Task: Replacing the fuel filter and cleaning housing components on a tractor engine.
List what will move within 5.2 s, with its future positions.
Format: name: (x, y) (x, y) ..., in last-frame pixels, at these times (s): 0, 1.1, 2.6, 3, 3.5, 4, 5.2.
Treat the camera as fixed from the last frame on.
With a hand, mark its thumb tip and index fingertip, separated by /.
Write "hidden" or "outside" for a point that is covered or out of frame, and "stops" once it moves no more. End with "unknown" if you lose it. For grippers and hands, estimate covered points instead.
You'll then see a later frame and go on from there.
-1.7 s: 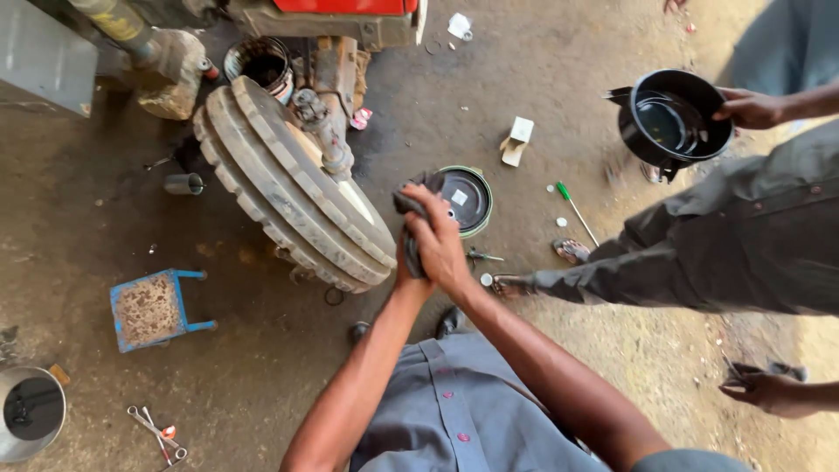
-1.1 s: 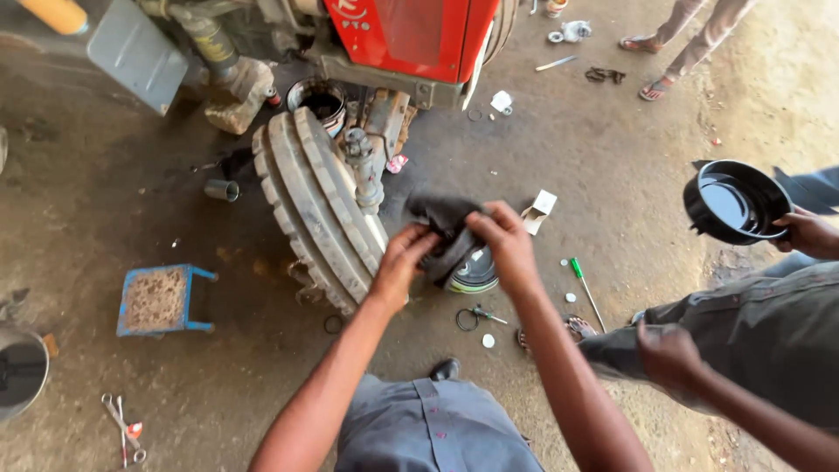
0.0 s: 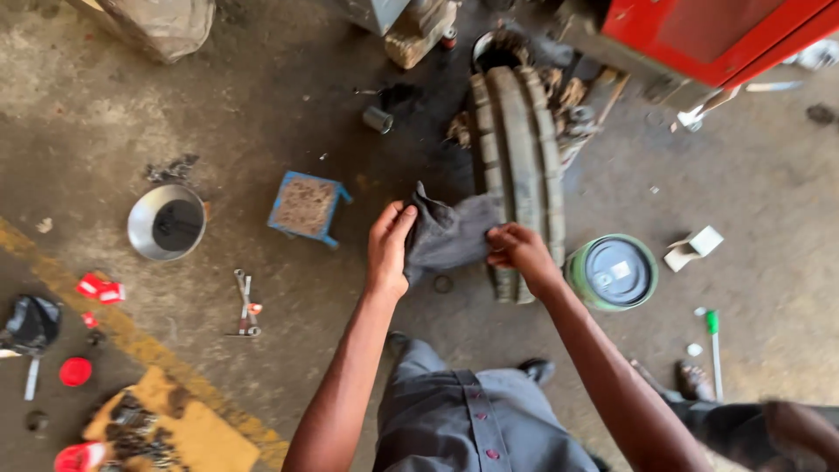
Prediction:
dark grey cloth rag: (450, 233) (291, 199) (316, 169) (278, 96) (290, 40) (327, 31) outside
grey metal filter housing with centre bolt: (378, 119) (378, 119) (344, 118) (266, 44) outside outside outside
left hand: (412, 207)/(418, 212) (313, 166)/(326, 163) (302, 153)/(314, 148) (283, 72)/(297, 65) (305, 10)/outside (330, 5)/outside outside
right hand: (499, 226)/(496, 234) (293, 164)/(292, 173) (369, 131)/(379, 133) (275, 42)/(277, 36) outside outside outside

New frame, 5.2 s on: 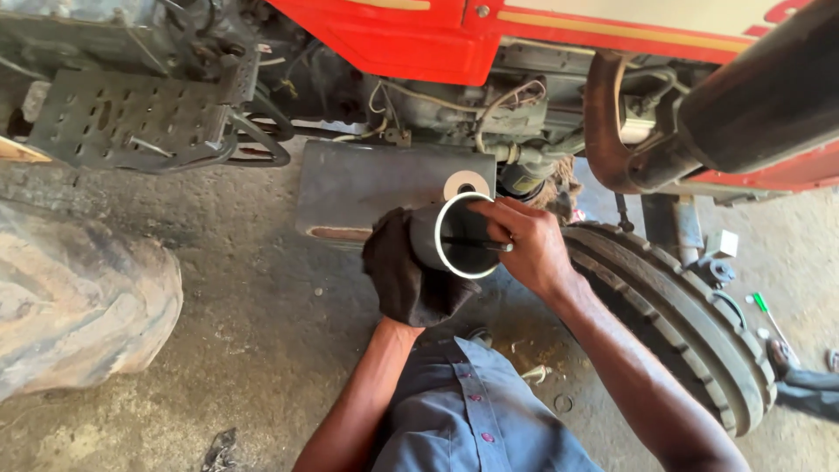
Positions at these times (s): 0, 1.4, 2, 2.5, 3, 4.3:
dark grey cloth rag: (409, 275) (450, 248) (483, 245) (600, 271) (732, 301) outside
grey metal filter housing with centre bolt: (459, 236) (547, 202) (567, 211) (555, 246) (637, 265) (779, 263)
left hand: (388, 222)/(414, 211) (458, 224)/(462, 203) (469, 235)/(476, 218) (525, 202)/(549, 209) (629, 223)/(653, 234) (772, 238)/(799, 253)
right hand: (499, 228)/(476, 205) (566, 223)/(541, 202) (580, 233)/(559, 202) (575, 285)/(597, 238) (774, 308)/(757, 294) outside

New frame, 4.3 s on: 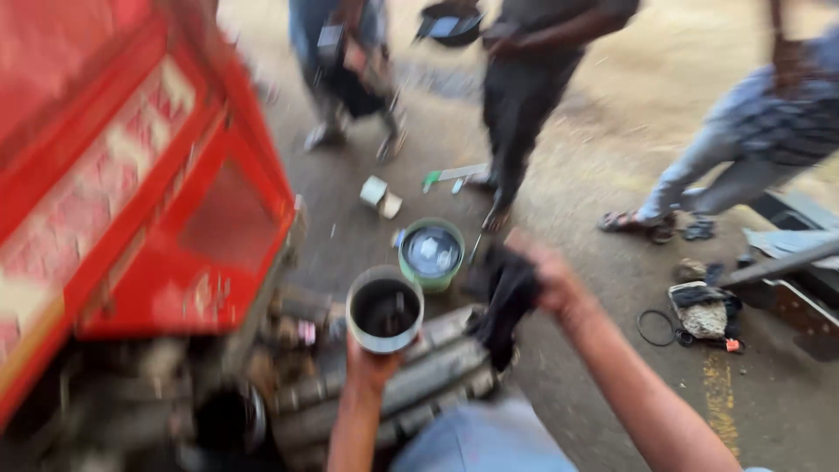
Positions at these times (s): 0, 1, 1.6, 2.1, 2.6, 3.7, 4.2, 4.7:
dark grey cloth rag: (505, 299) (481, 289) (445, 294) (415, 302) (470, 292) (425, 272) hidden hidden
grey metal filter housing with centre bolt: (385, 311) (422, 312) (384, 294) (361, 293) (340, 268) (408, 319) (382, 304) (388, 302)
left hand: (360, 304)/(388, 290) (400, 292)/(398, 277) (334, 274)/(343, 258) (299, 279)/(315, 271) (277, 259)/(300, 247) (359, 288)/(388, 285) (333, 302)/(357, 284) (340, 304)/(365, 286)
right hand: (517, 243)/(501, 238) (420, 326)/(404, 310) (391, 297)/(381, 299) (387, 294)/(378, 309) (480, 246)/(462, 254) (408, 260)/(414, 274) (451, 259)/(435, 252) (398, 324)/(393, 311)

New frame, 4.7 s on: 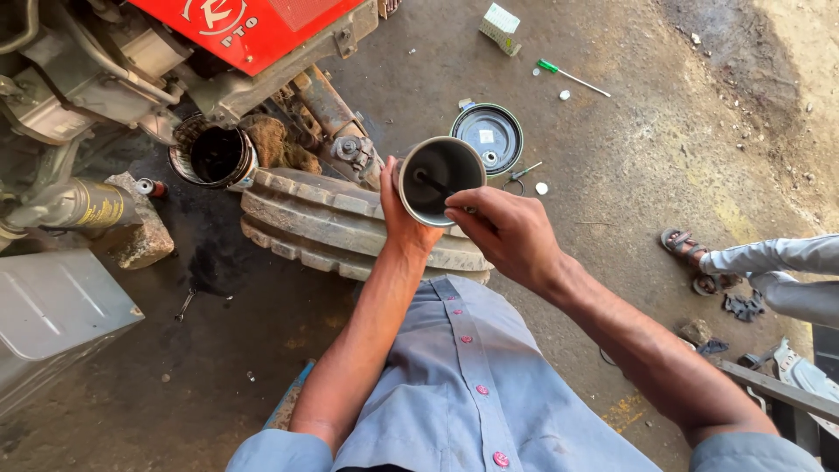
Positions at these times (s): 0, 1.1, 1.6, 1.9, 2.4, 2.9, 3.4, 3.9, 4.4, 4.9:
grey metal filter housing with centre bolt: (440, 181) (449, 188) (448, 183) (444, 180) (440, 176) (443, 179) (444, 179) (450, 180) (472, 185) (483, 187)
left hand: (388, 160)/(424, 152) (405, 161)/(443, 155) (405, 163)/(438, 154) (401, 163)/(435, 150) (397, 162)/(427, 150) (399, 164)/(431, 156) (398, 163)/(433, 152) (401, 165)/(441, 154) (422, 165)/(463, 152) (420, 157)/(469, 148)
right hand: (451, 217)/(452, 200) (448, 205)/(458, 185) (491, 179)/(484, 168) (511, 183)/(486, 172) (497, 193)/(487, 181) (467, 227)/(471, 215) (463, 222)/(462, 196) (460, 224)/(457, 190) (473, 181)/(476, 161) (489, 171)/(489, 153)

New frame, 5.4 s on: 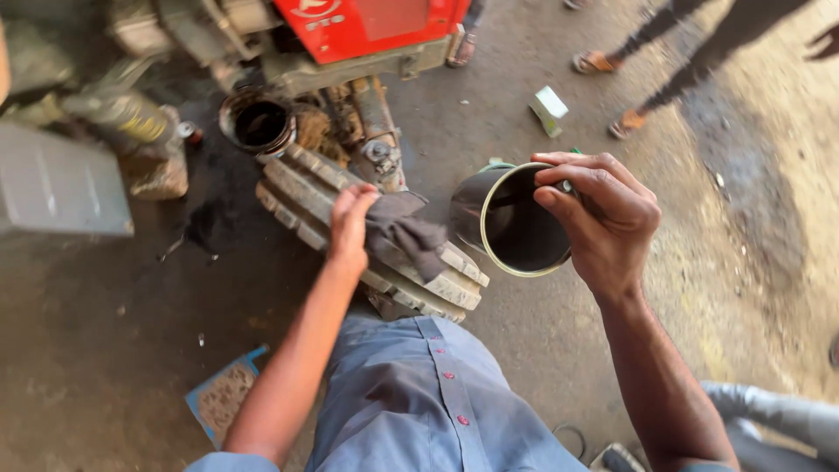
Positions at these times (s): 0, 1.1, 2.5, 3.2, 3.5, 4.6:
dark grey cloth rag: (404, 233) (298, 275) stops
grey metal filter housing with centre bolt: (518, 218) (175, 302) outside outside (87, 358) (417, 352)
yellow cylindrical filter element: hidden (20, 200) (20, 200) (224, 250) (309, 292) (462, 432)
left hand: (372, 193)/(372, 188) (77, 341)/(161, 299) outside outside (50, 328)/(87, 327) (385, 319)/(416, 329)
right hand: (537, 190)/(544, 175) (187, 231)/(192, 223) outside (52, 288)/(47, 276) (199, 361)/(183, 315) outside

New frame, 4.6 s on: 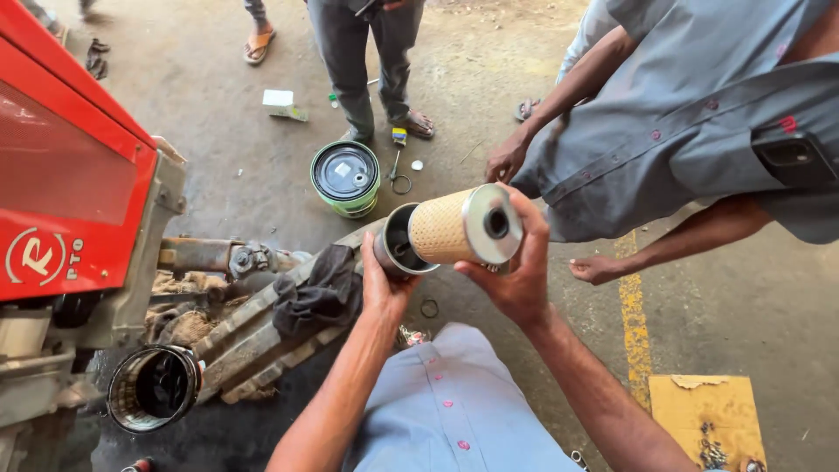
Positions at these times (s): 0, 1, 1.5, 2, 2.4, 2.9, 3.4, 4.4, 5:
grey metal filter housing with centre bolt: (406, 240) (391, 237) (379, 241) (355, 262) (335, 287) (316, 282) (251, 368) outside outside
yellow cylindrical filter element: (465, 227) (467, 193) (429, 218) outside stops
left hand: (365, 235)/(394, 234) (346, 232)/(375, 233) (342, 236)/(371, 238) (307, 265)/(334, 261) (282, 299)/(314, 284) (262, 313)/(292, 296) (197, 411)/(229, 371) outside outside
right hand: (457, 269)/(513, 198) (501, 193)/(483, 172) (449, 225)/(451, 182) (446, 188)/(419, 134) (415, 123)/(345, 140) (371, 291)/(357, 290) (299, 370)/(290, 372) outside outside

